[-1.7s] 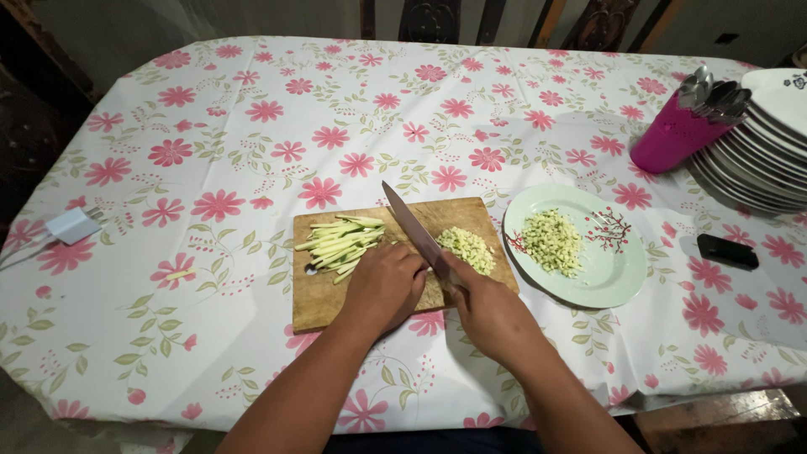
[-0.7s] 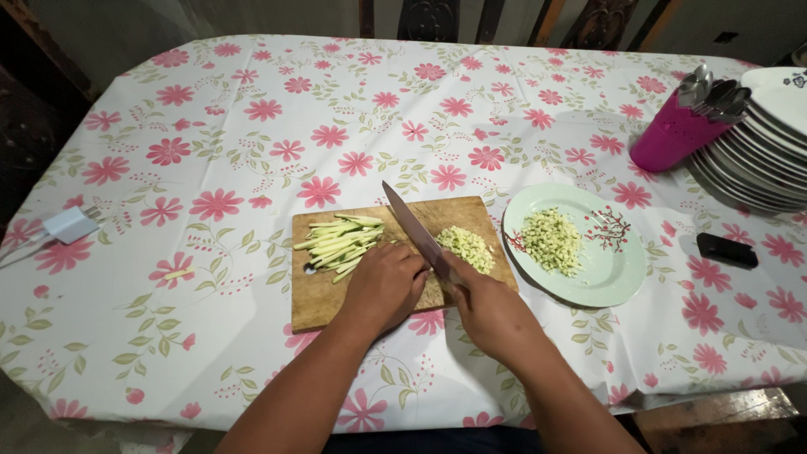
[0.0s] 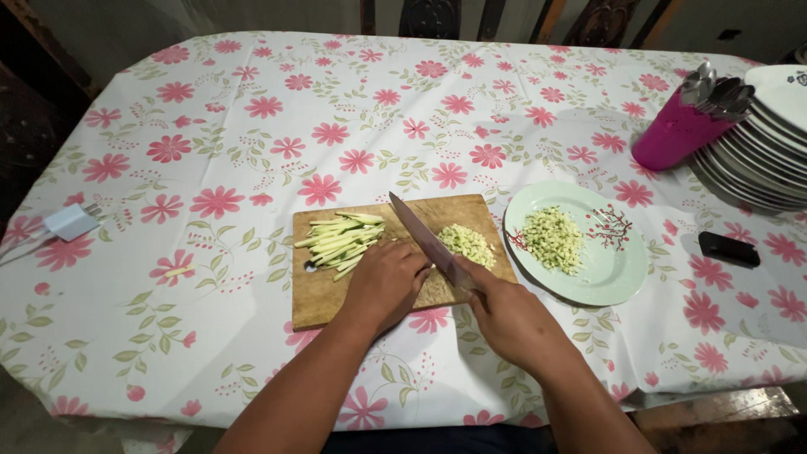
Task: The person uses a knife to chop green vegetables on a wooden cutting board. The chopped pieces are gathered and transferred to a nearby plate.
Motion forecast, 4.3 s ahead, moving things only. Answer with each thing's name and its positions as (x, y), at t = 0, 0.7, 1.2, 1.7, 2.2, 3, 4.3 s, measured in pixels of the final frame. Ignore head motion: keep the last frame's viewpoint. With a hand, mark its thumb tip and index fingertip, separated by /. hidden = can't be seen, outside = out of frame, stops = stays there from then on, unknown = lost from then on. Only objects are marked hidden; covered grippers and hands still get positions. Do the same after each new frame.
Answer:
kitchen knife: (440, 255) (435, 251) (439, 252) (429, 243) (440, 254) (432, 249) (441, 257)
right hand: (470, 295)/(461, 256) (462, 293)/(454, 256) (466, 291)/(459, 254) (453, 283)/(447, 250) (468, 294)/(459, 256) (456, 289)/(451, 253) (469, 295)/(461, 256)

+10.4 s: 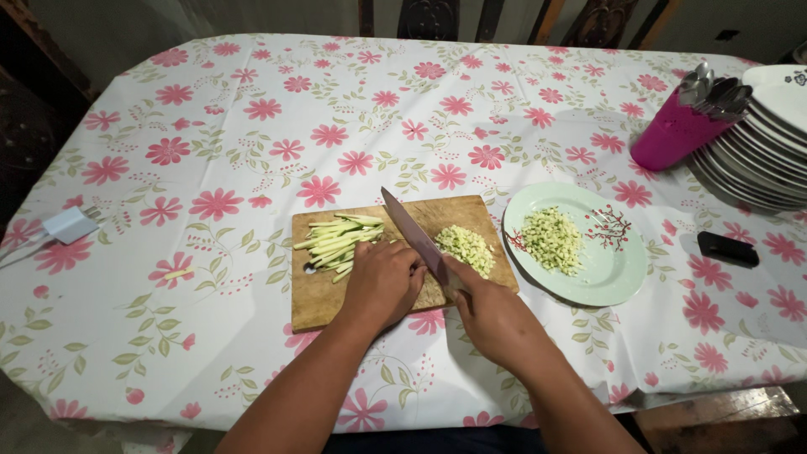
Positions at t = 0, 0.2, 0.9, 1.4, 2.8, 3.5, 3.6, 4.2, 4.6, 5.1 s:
kitchen knife: (429, 253) (429, 254) (431, 257) (433, 259) (449, 275) (459, 262) stops
green vegetable strip: hidden hidden hidden hidden hidden hidden hidden (404, 267) (410, 264) (384, 275)
left hand: (424, 271)/(418, 270) (425, 272)/(417, 271) (424, 270)/(416, 272) (423, 271)/(414, 273) (367, 233)/(367, 228) (376, 269)/(364, 272) (375, 269)/(364, 272) (397, 276)/(396, 270) (406, 272)/(400, 275) (376, 281)/(367, 291)
right hand: (456, 294)/(448, 256) (457, 296)/(450, 257) (458, 294)/(449, 256) (463, 297)/(454, 257) (486, 307)/(487, 291) (483, 292)/(487, 273) stops

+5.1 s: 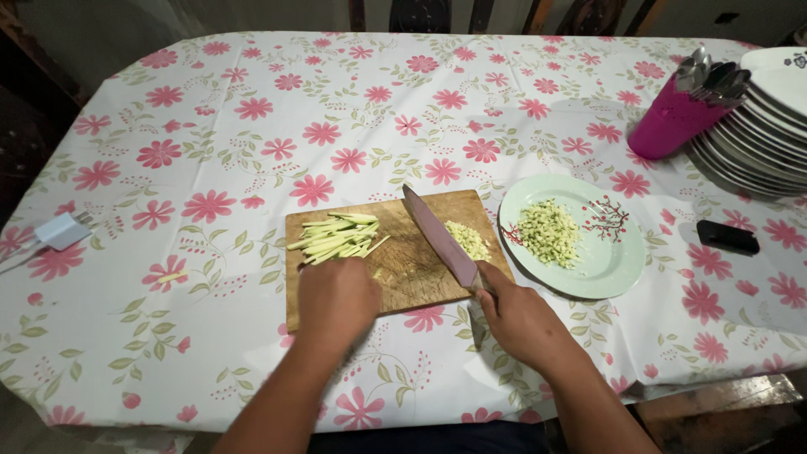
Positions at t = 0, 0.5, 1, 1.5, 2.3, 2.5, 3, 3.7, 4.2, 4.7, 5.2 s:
kitchen knife: (454, 255) (457, 253) (427, 275) (444, 262) (435, 260) (432, 258) (426, 248) (439, 263) (426, 249) (439, 260) (426, 251)
green vegetable strip: (377, 272) (418, 238) (378, 214) (412, 262) stops
left hand: (369, 279)/(361, 289) (413, 246)/(407, 255) (378, 225)/(367, 219) (405, 267)/(403, 257) (410, 273)/(417, 262) stops
right hand: (480, 293)/(482, 266) (484, 292)/(485, 263) (458, 314)/(456, 280) (471, 305)/(471, 280) (461, 305)/(452, 251) (458, 305)/(449, 250) (448, 288)/(442, 238) (458, 301)/(455, 258) (450, 286)/(443, 253) (459, 294)/(454, 257) (449, 290)/(443, 255)

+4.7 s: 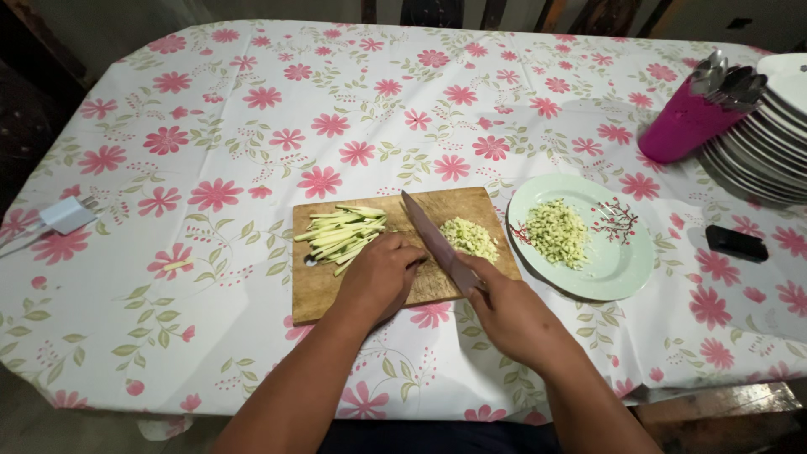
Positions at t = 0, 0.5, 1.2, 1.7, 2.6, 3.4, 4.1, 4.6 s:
kitchen knife: (448, 256) (435, 246) (451, 257) (437, 252) (446, 257) (435, 250) (444, 261) (433, 249)
right hand: (468, 291)/(463, 254) (457, 287)/(452, 251) (476, 295)/(468, 253) (464, 297)/(454, 255) (470, 294)/(465, 260) (456, 285)/(452, 255) (466, 299)/(461, 264) (452, 285)/(448, 255)

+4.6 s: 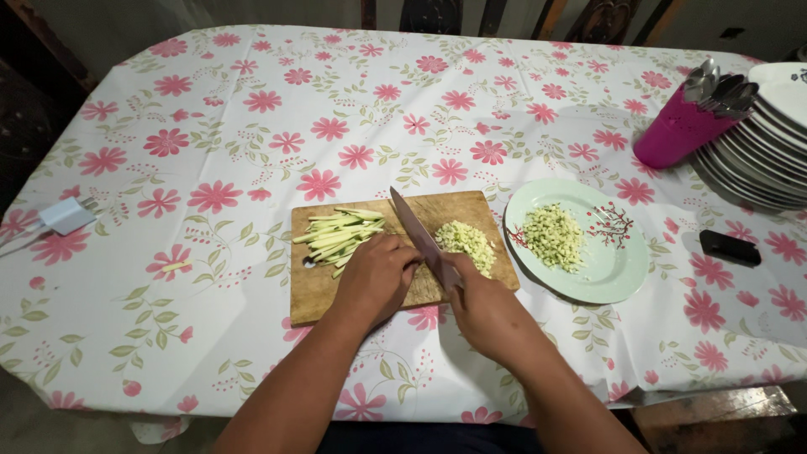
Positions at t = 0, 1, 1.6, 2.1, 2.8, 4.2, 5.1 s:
kitchen knife: (431, 251) (442, 263) (434, 257) (441, 258) (442, 261) (445, 263) (435, 258)
right hand: (451, 287)/(447, 257) (466, 301)/(461, 264) (461, 300)/(452, 267) (465, 294)/(458, 260) (465, 301)/(456, 262) (468, 299)/(458, 258) (460, 293)/(452, 255)

